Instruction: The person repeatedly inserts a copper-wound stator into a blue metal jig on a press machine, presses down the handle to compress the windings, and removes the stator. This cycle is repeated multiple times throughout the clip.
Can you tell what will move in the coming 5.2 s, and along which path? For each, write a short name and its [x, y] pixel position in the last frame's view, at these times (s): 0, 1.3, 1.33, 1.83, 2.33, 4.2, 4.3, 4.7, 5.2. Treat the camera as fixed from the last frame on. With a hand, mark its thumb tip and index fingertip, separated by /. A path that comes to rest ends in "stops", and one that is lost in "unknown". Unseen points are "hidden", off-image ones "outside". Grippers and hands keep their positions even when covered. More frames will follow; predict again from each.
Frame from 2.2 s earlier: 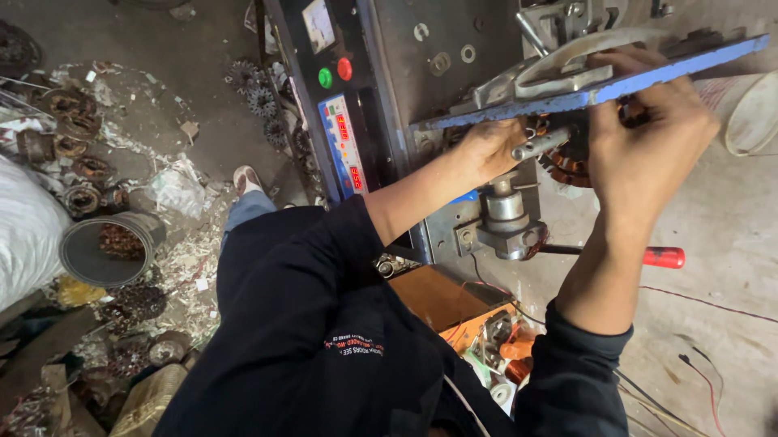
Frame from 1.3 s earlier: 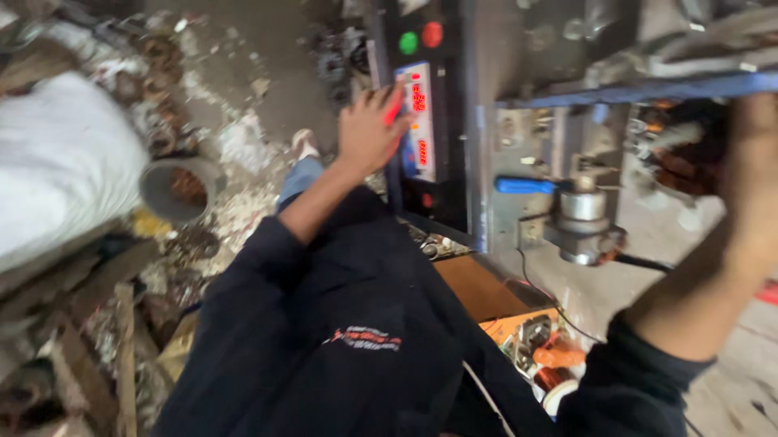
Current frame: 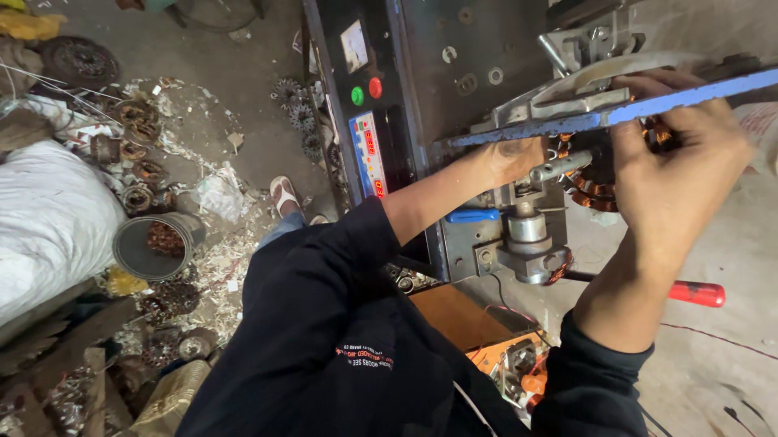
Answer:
copper-wound stator: [602, 164] [597, 155] [597, 153] [599, 149] [602, 156] hidden [574, 152] [579, 155] [572, 148]
left hand: [527, 137]/[580, 102] [527, 134]/[568, 101] [530, 131]/[571, 104] [534, 142]/[582, 117] [543, 139]/[587, 122] [556, 108]/[578, 97] [554, 111]/[578, 101] [533, 125]/[547, 122] [519, 137]/[522, 119]
right hand: [628, 124]/[630, 90] [629, 116]/[640, 89] [629, 114]/[639, 88] [618, 98]/[623, 67] [607, 109]/[613, 85] unknown

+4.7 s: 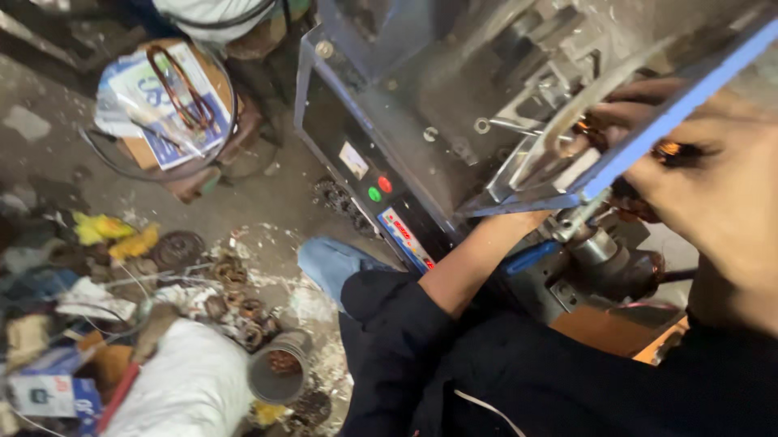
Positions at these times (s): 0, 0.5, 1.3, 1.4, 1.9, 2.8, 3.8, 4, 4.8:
copper-wound stator: [632, 160] [620, 158] stops
left hand: [565, 140]/[578, 126] [557, 157]/[551, 135] [564, 149]/[566, 145] [566, 155]/[564, 144] [562, 150]/[563, 139] [565, 158]/[552, 134] [570, 162]/[557, 138] stops
right hand: [616, 151]/[618, 115] [602, 147]/[612, 111] [604, 144]/[609, 112] [606, 139]/[608, 108] [605, 138]/[605, 105] [600, 140]/[607, 110] [615, 135]/[609, 107] stops

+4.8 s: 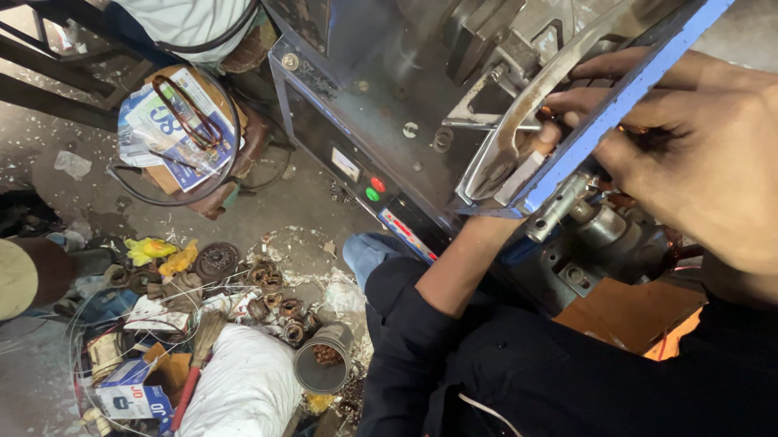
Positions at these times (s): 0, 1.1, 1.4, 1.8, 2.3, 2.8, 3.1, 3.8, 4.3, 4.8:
copper-wound stator: [610, 134] [614, 133] [613, 136] [615, 122] [619, 130] [618, 122] [607, 133] [609, 125] [610, 134] [603, 151]
perforated metal winding arm: hidden hidden hidden hidden hidden hidden hidden [445, 18] [437, 33] [375, 69]
left hand: [562, 137]/[555, 117] [562, 135]/[557, 111] [563, 133]/[559, 109] [567, 125]/[563, 101] [562, 127]/[562, 101] [565, 138]/[567, 111] [526, 242]/[538, 208] [390, 49]/[409, 36] [424, 65]/[414, 40] [472, 207]/[466, 182]
right hand: [579, 123]/[564, 93] [569, 124]/[564, 95] [569, 117]/[560, 89] [576, 114]/[561, 82] [578, 119]/[565, 91] [579, 110]/[560, 82] [583, 114]/[564, 83] [590, 109]/[568, 75] [589, 116]/[571, 83] [588, 115]/[566, 80]

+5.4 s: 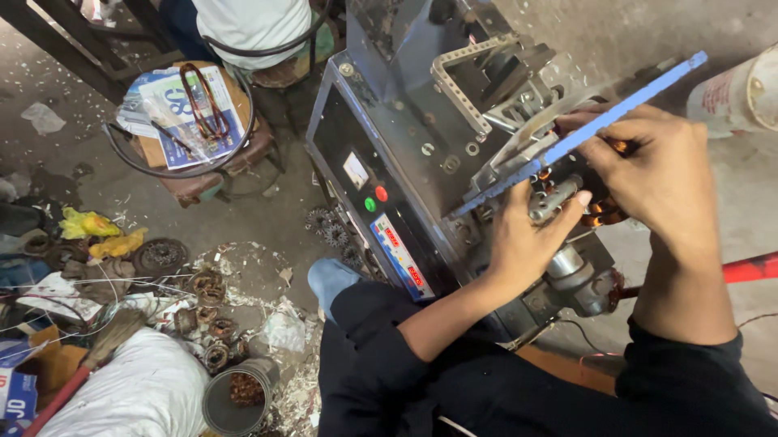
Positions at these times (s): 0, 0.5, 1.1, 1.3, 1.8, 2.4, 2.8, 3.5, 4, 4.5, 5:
copper-wound stator: [590, 176] [594, 185] [594, 193] [598, 197] [595, 207] [594, 202] [591, 208] [595, 205] [598, 208] [593, 203] [590, 198]
left hand: [578, 204]/[545, 168] [563, 214]/[558, 167] [563, 227]/[556, 185] [564, 233]/[560, 189] [563, 245]/[579, 209] [572, 238]/[581, 195] [573, 247]/[582, 198] [570, 241]/[586, 205] [573, 241]/[589, 213] [573, 246]/[587, 209] [564, 243]/[576, 206]
right hand: [582, 143]/[576, 118] [573, 189]/[603, 154] [572, 196]/[593, 180] [577, 195]/[603, 185] [579, 204]/[622, 188] [574, 206]/[634, 192] [577, 220]/[611, 195] [584, 204]/[641, 201] [584, 213]/[657, 218] [582, 209]/[640, 203] [581, 207]/[597, 183]

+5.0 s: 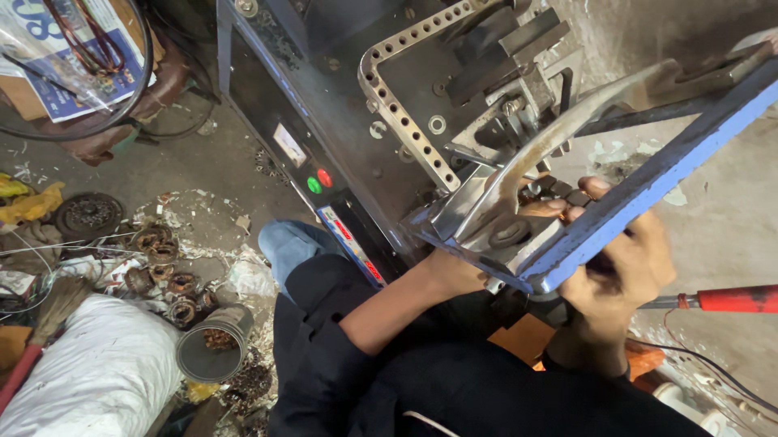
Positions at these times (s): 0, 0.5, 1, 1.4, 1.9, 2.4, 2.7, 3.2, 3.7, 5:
copper-wound stator: [575, 218] [575, 219] [589, 221] [597, 228] [606, 192] [608, 184] [593, 207] [584, 240] [574, 240] [568, 204]
left hand: [537, 264]/[557, 223] [538, 262]/[552, 222] [541, 246]/[539, 204] [530, 189]/[539, 151] [518, 161]/[557, 126] [515, 156]/[516, 152] [495, 197]/[528, 160] [441, 258]/[463, 252] [300, 210]/[309, 192] [504, 163]/[534, 142]
right hand: [562, 231]/[587, 208] [561, 225]/[575, 213] [551, 204]/[573, 194] [591, 205]/[615, 175] [601, 179]/[623, 160] [582, 195]/[581, 158] [585, 200]/[566, 164] [574, 207]/[558, 175] [584, 210]/[559, 179] [566, 206]/[564, 168]

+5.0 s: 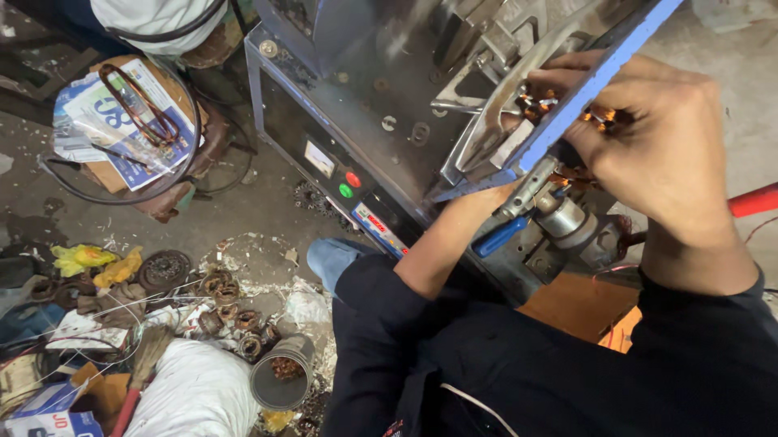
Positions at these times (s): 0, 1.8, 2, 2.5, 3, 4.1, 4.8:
copper-wound stator: [574, 131] [626, 85] [647, 58] [621, 77] [582, 81] [548, 120] [566, 122]
left hand: [512, 120]/[538, 98] [678, 103]/[693, 48] [615, 90]/[618, 63] [580, 123]/[591, 105] [563, 122]/[578, 110] [513, 135]/[532, 123] [530, 137]/[547, 123]
right hand: [559, 115]/[545, 78] [627, 78]/[640, 5] [647, 76]/outside [638, 115]/[647, 65] unknown

